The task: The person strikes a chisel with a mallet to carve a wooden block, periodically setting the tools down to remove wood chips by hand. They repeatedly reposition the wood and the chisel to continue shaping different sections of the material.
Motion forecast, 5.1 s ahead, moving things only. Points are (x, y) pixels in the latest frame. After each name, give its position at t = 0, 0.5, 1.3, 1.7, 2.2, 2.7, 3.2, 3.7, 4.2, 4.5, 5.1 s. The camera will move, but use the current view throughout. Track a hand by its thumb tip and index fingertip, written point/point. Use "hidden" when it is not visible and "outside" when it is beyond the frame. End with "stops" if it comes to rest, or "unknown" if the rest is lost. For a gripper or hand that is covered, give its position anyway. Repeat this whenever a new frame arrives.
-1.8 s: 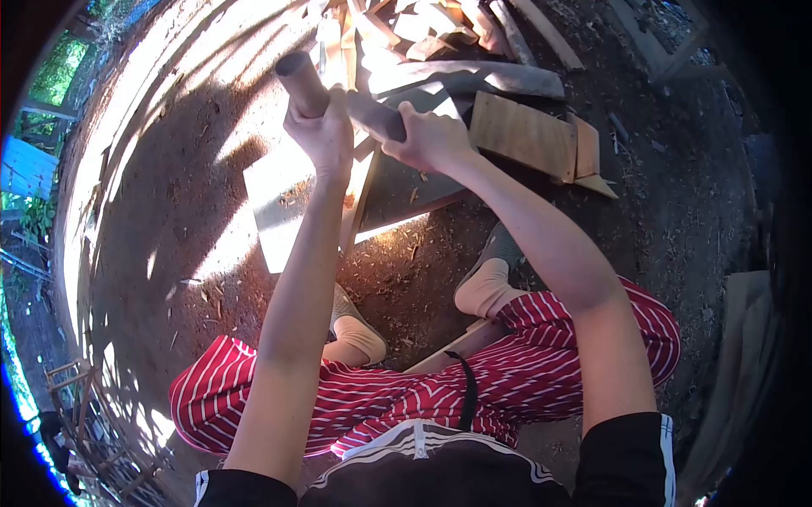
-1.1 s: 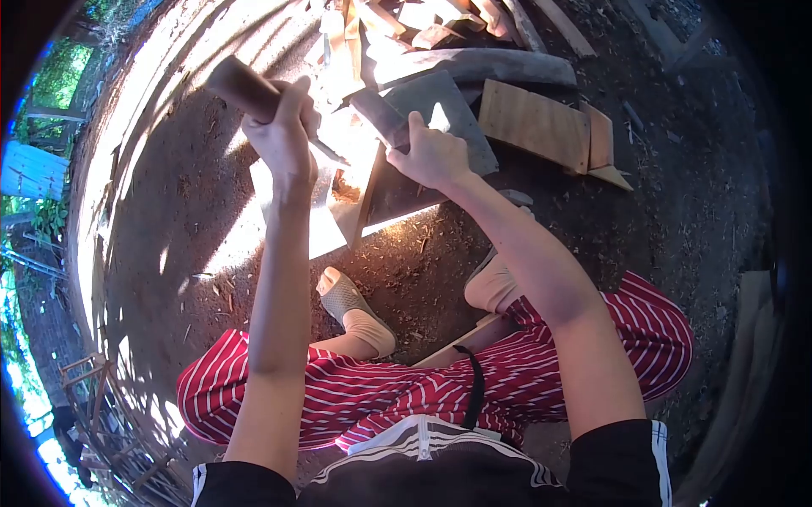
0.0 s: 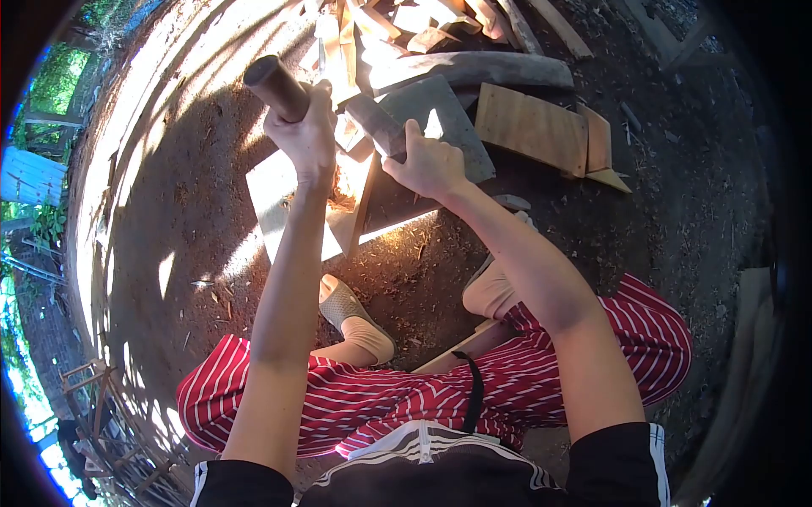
wooden-handled chisel: (291, 104) (288, 101) (310, 89) (307, 97) (264, 173) (265, 132) (289, 125) (284, 128) (284, 130) (298, 127) (292, 125)
dark wooden block mallet: (382, 128) (382, 129) (391, 12) outside (380, 121) (386, 139) (385, 140) (385, 138) (385, 139) (378, 88) (195, 52)
left hand: (328, 86)/(318, 97) (325, 85)/(316, 100) (341, 78)/(330, 91) (338, 88)/(330, 104) (288, 135)/(283, 148) (298, 102)/(291, 118) (321, 100)/(315, 112) (317, 99)/(310, 113) (314, 101)/(304, 113) (323, 105)/(313, 114) (323, 106)/(312, 113)
right hand: (389, 163)/(412, 137) (389, 164)/(413, 136) outside (238, 50)/(297, 4) (382, 148)/(410, 127) (396, 173)/(418, 137) (394, 173)/(417, 140) (394, 173)/(417, 141) (393, 174)/(416, 136) (376, 123)/(406, 116) (221, 147)/(274, 53)

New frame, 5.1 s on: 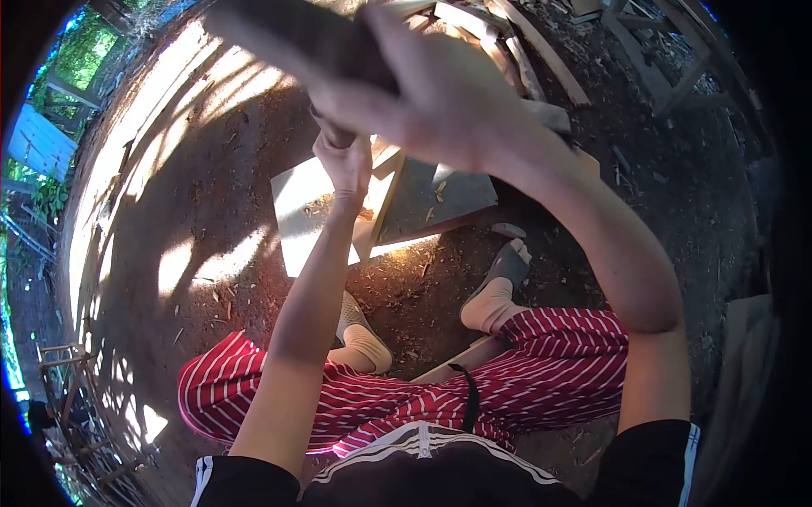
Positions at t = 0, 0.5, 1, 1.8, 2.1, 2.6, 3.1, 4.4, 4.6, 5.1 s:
wooden-handled chisel: (337, 136) (322, 127) (305, 117) (301, 113) (306, 118) (324, 119) (312, 122) (338, 129) (335, 127) (328, 124)
dark wooden block mallet: (324, 48) (340, 86) (395, 115) (393, 163) (394, 162) (393, 162) (394, 164) (342, 29) (299, 68) (335, 106)
left hand: (367, 124)/(356, 129) (379, 125)/(364, 131) (335, 103)/(328, 114) (332, 94)/(323, 108) (334, 95)/(326, 110) (350, 94)/(346, 115) (335, 95)/(334, 116) (361, 104)/(351, 108) (358, 122)/(350, 122) (336, 99)/(335, 112)
right hand: (338, 120)/(370, 70) (368, 126)/(385, 66) (395, 143)/(426, 129) (397, 192)/(420, 169) (399, 193)/(421, 171) (398, 194)/(420, 171) (398, 194)/(421, 169) (336, 83)/(363, 42) (337, 110)/(356, 51) (376, 146)/(394, 100)

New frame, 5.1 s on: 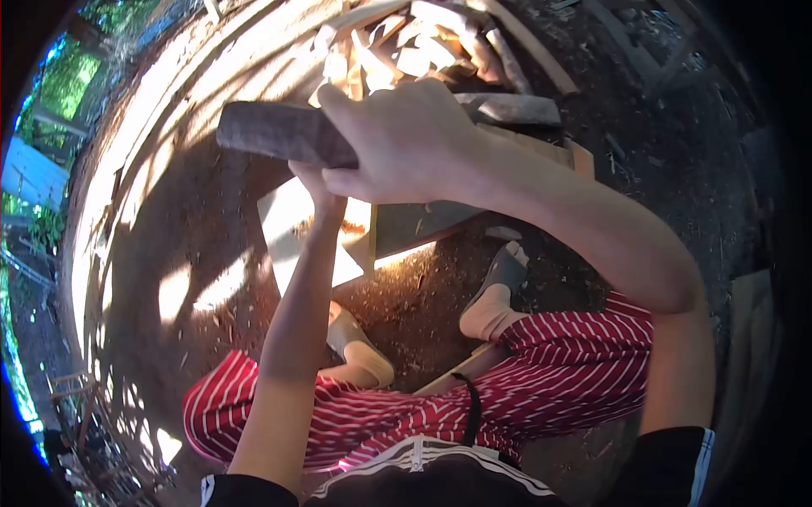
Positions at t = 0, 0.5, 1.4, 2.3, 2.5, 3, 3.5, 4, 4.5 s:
wooden-handled chisel: (301, 147) (294, 145) (199, 200) (201, 168) (205, 167) (199, 155) (281, 143) (290, 130) (303, 123)
dark wooden block mallet: (298, 134) (397, 88) hidden (433, 168) stops
light wooden workpiece with carved mortise: (359, 222) (359, 222) (348, 226) (342, 328) (341, 310) (363, 202) stops
left hand: (309, 118)/(310, 130) (323, 127)/(313, 134) (183, 178)/(187, 193) (175, 143)/(180, 158) (184, 142)/(191, 156) (218, 122)/(219, 144) (301, 111)/(299, 132) (312, 103)/(309, 122) (321, 104)/(318, 120)
right hand: (342, 175)/(359, 120) (395, 127)/(416, 112) (367, 192)/(348, 184) (354, 321)/(371, 297) (358, 304)/(365, 272) (374, 165)/(340, 164) (437, 194)/(453, 168) stops

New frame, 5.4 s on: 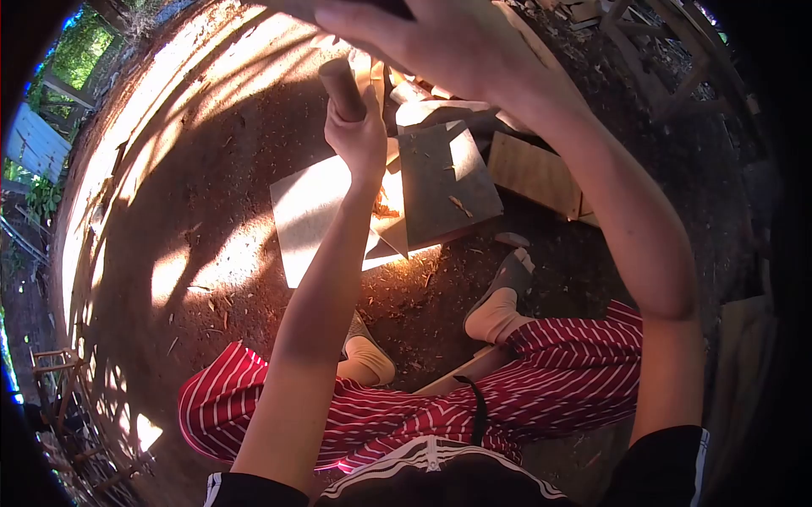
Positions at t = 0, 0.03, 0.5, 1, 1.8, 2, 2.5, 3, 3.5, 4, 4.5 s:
wooden-handled chisel: (350, 106) (348, 106) (351, 103) (355, 95) (370, 105) (370, 108) (372, 112) (283, 153) (329, 99) stops
dark wooden block mallet: (362, 8) (375, 7) (342, 47) (377, 38) (456, 27) (399, 37) (391, 67) (411, 170) (410, 171) (420, 180) (423, 175)
left hand: (376, 90)/(356, 84) (375, 90)/(357, 86) (378, 83)/(366, 91) (383, 85)/(367, 89) (403, 92)/(386, 98) (400, 92)/(385, 98) (408, 103)/(391, 104) (284, 118)/(285, 143) (357, 80)/(348, 94) (347, 81)/(341, 88) (358, 90)/(353, 95)
right hand: (324, 40)/(360, 2) (327, 49)/(363, 8) (346, 37)/(392, 25) outside/(415, 48) outside/(427, 10) (399, 58)/(427, 64) (414, 120)/(441, 76) (410, 200)/(432, 175) (411, 201)/(430, 180) (417, 188)/(428, 180) (420, 180)/(427, 187)

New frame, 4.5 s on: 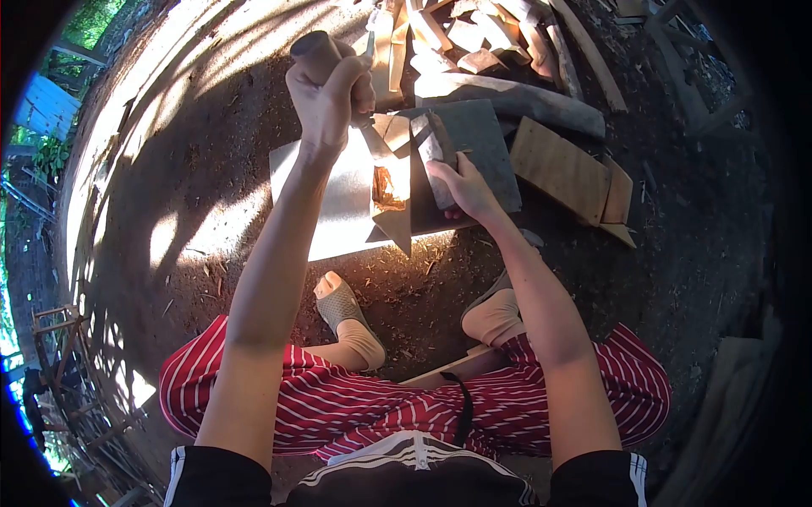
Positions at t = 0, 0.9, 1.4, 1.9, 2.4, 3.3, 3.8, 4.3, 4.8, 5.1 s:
wooden-handled chisel: (330, 68) (372, 88) (356, 88) (280, 99) (315, 92) (325, 85) (339, 82) (344, 86) (349, 93) (353, 98)
dark wooden block mallet: (438, 157) (378, 43) (425, 8) (431, 164) (434, 168) (435, 168) (458, 62) outside (339, 75) (348, 56)
left hand: (364, 59)/(358, 65) (416, 80)/(407, 88) (399, 90)/(392, 98) (312, 62)/(302, 93) (351, 61)/(342, 85) (359, 58)/(348, 78) (362, 60)/(351, 77) (380, 72)/(367, 69) (379, 72)/(372, 70) (389, 84)/(378, 83)
right hand: (432, 164)/(441, 171) (393, 109)/(449, 48) (400, 104)/(435, 62) (424, 183)/(446, 167) (427, 188)/(446, 179) (428, 189)/(448, 178) (445, 101)/(463, 83) (290, 41)/outside (386, 125)/(406, 34) (381, 105)/(418, 32)

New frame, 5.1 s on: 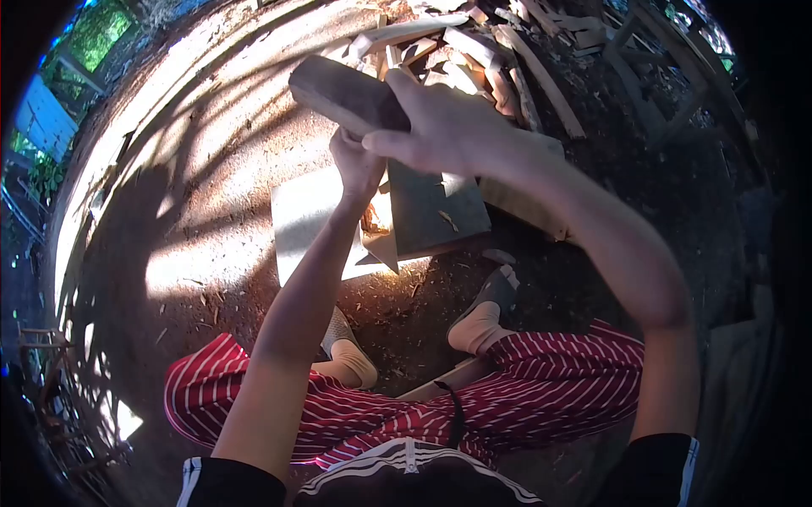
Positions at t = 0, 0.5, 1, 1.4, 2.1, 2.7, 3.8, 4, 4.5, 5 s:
wooden-handled chisel: (351, 136) (360, 123) (369, 133) (376, 136) (306, 141) (296, 141) (307, 123) (310, 126) (314, 130) (339, 139)
dark wooden block mallet: (355, 101) (398, 35) (378, 96) (400, 100) (383, 181) (391, 182) (394, 180) (394, 180) (392, 180) (323, 107)
left hand: (379, 125)/(370, 124) (384, 122)/(376, 124) (396, 127)/(389, 121) (396, 137)/(391, 136) (328, 125)/(313, 136) (303, 110)/(297, 120) (335, 112)/(326, 116) (336, 116)/(327, 119) (336, 119)/(332, 129) (368, 123)/(362, 121)
right hand: (378, 136)/(402, 86) (353, 67)/(365, 28) (391, 134)/(423, 83) (416, 146)/(437, 107) (387, 210)/(409, 190) (387, 200)/(398, 193) (394, 196)/(397, 191) (394, 196)/(397, 191) (390, 196)/(397, 191) (341, 145)/(365, 84)

